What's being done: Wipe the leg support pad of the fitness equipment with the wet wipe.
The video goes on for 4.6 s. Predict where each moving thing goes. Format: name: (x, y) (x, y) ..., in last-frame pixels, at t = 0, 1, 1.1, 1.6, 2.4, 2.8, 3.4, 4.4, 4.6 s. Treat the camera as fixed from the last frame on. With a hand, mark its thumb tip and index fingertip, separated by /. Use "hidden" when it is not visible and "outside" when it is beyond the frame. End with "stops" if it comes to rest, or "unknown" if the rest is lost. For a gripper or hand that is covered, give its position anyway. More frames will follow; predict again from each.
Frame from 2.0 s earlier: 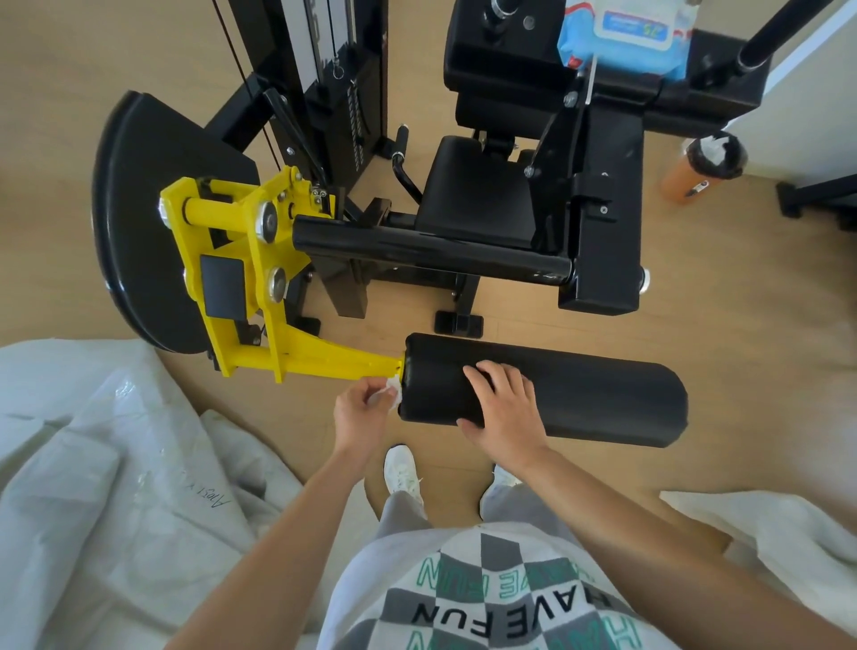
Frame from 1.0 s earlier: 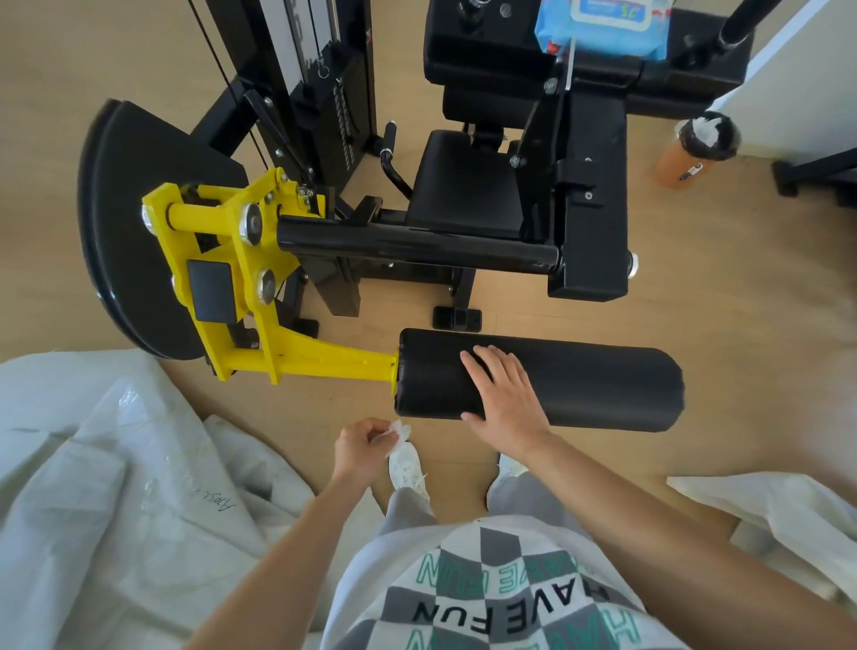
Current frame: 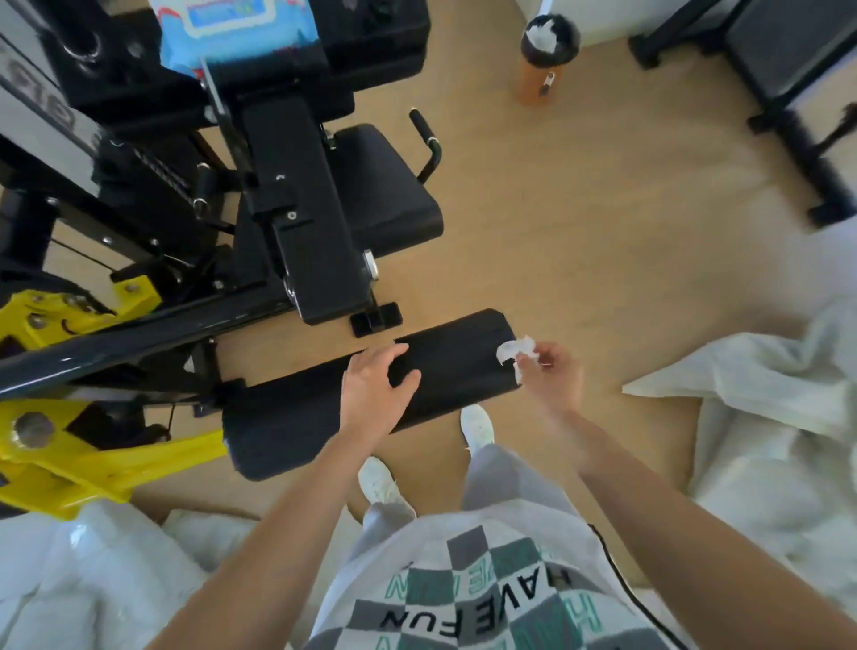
white wet wipe: (516, 352) (518, 335) (518, 338) (534, 340) (520, 353) (534, 340) (527, 345) (523, 355) (533, 366)
black cylindrical leg pad: (372, 394) (386, 390) (386, 391) (396, 381) stops
left hand: (414, 369)/(404, 343) (483, 361)/(470, 336) (496, 372)/(479, 339) (478, 335)/(463, 305) (500, 360)/(461, 307) (484, 354)/(464, 331) (487, 341)/(451, 309) (500, 348)/(470, 305) (494, 352)/(473, 323)
right hand: (525, 357)/(527, 349) (523, 344)/(524, 354) (523, 348)/(525, 362) (534, 352)/(547, 358) (524, 364)/(528, 364) (538, 345)/(539, 342) (538, 350)/(531, 349) (527, 355)/(527, 351) (534, 370)/(535, 365)

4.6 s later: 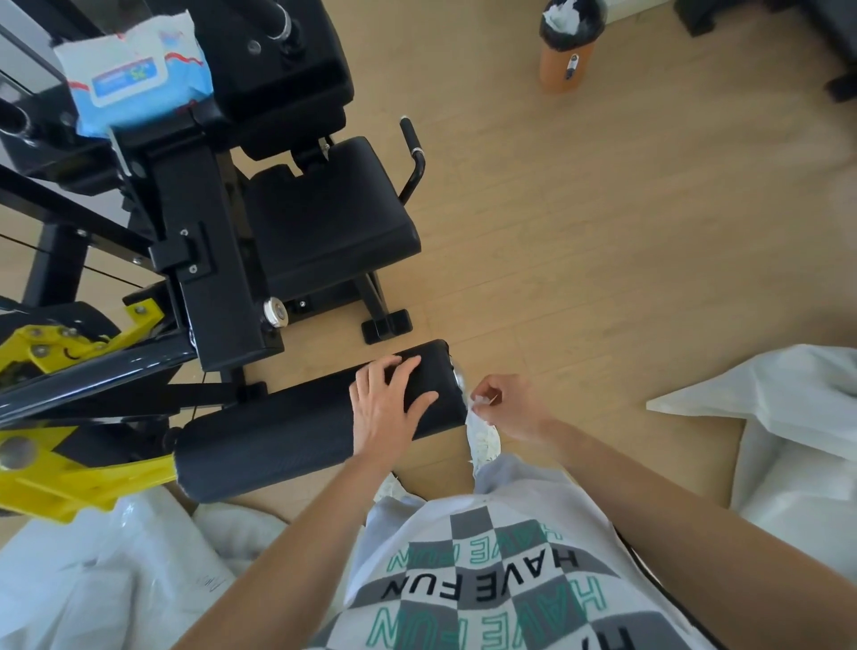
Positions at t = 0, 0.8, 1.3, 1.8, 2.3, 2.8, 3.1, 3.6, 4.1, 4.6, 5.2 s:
white wet wipe: (475, 405) (477, 387) (471, 407) (439, 359) (396, 366) (388, 381) (410, 375) (384, 395) (344, 399) (278, 434) (431, 360)
black cylindrical leg pad: (321, 421) (323, 420) (315, 423) (298, 433) (288, 441) (286, 440) (290, 437) (287, 437) (294, 432) (286, 436) (294, 434)
left hand: (430, 390)/(412, 359) (414, 369)/(397, 343) (419, 386)/(404, 353) (371, 434)/(349, 397) (364, 441)/(344, 400) (363, 441)/(344, 401) (360, 443)/(344, 402) (360, 443)/(344, 402) (304, 453)/(258, 431) (295, 458)/(253, 434) (295, 402)/(276, 389)
right hand: (478, 409)/(475, 404) (477, 391)/(476, 380) (472, 415)/(470, 411) (447, 370)/(442, 388) (385, 397)/(376, 381) (397, 402)/(370, 373) (431, 380)/(421, 375) (402, 395)/(391, 390) (357, 405)/(346, 395) (289, 437)/(275, 430) (437, 361)/(436, 369)

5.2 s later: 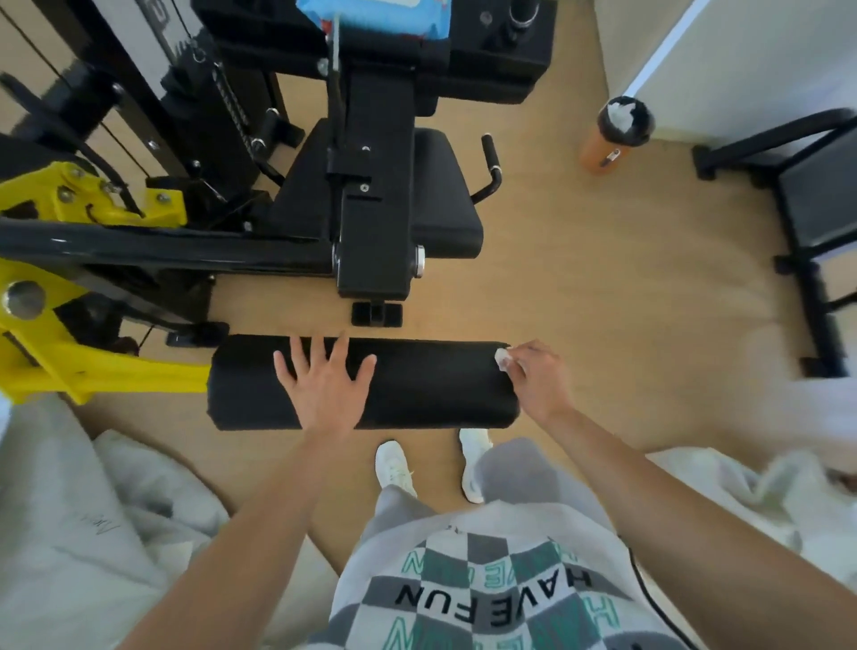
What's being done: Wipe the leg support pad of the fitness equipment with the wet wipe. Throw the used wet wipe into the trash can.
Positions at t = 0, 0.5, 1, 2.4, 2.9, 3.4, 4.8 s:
white wet wipe: (503, 358) (522, 369) (596, 381) (753, 77) (743, 27) (679, 75) (568, 173)
black cylindrical leg pad: (364, 383) (379, 380) (419, 371) hidden hidden hidden hidden
left hand: (367, 353)/(340, 334) (491, 400)/(483, 361) (544, 340)/(549, 325) (742, 76)/(742, 71) (730, 21)/(730, 19) (689, 32)/(690, 32) (568, 177)/(564, 176)
right hand: (511, 361)/(504, 368) (523, 373)/(520, 386) (602, 379)/(604, 381) (761, 72)/(752, 81) (745, 35)/(749, 26) (691, 72)/(684, 73) (576, 179)/(568, 176)

